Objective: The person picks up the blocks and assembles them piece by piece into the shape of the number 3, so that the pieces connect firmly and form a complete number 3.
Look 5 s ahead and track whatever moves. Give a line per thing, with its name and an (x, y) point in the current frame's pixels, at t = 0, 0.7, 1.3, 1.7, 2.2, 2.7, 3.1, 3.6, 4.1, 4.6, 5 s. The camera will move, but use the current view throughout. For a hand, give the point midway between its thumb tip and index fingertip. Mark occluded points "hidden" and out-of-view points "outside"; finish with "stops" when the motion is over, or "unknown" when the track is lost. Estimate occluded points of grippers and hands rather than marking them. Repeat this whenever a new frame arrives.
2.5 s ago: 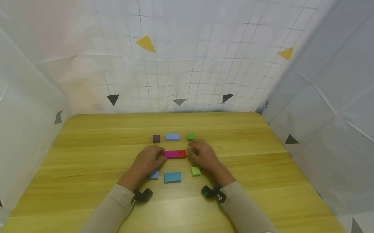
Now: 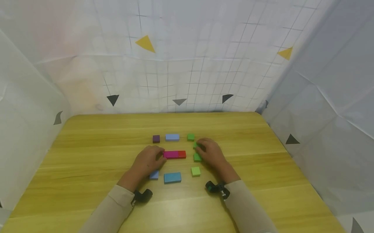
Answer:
green square block: (196, 146) (196, 146) (196, 146) (194, 146) (194, 147) (192, 147) (191, 148) (189, 147) stops
right hand: (200, 145) (201, 146) (201, 145) (201, 146) (199, 147) (198, 147) (197, 147) (196, 148) stops

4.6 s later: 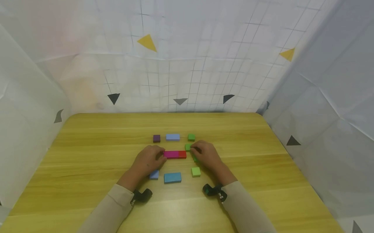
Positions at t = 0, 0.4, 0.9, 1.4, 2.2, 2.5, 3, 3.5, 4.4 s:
right hand: (195, 149) (194, 149) (194, 149) (193, 150) (193, 149) (194, 148) (201, 150) (203, 154) (203, 157)

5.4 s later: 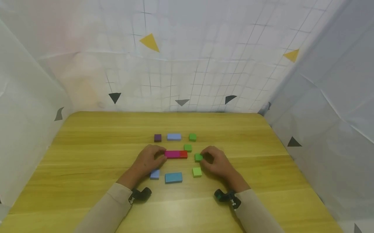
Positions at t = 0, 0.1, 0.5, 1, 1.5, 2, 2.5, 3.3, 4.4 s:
green square block: (199, 157) (198, 157) (196, 158) (195, 158) (194, 160) (193, 161) (192, 162) (190, 163) (189, 162)
right hand: (205, 159) (205, 158) (203, 158) (202, 159) (201, 160) (200, 162) (200, 163) (197, 164) (196, 163)

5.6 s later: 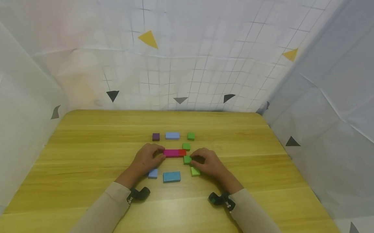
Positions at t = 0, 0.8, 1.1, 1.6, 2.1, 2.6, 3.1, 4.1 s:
right hand: (194, 160) (196, 159) (199, 160) (201, 168) (201, 171) (201, 174) (199, 173) (197, 174)

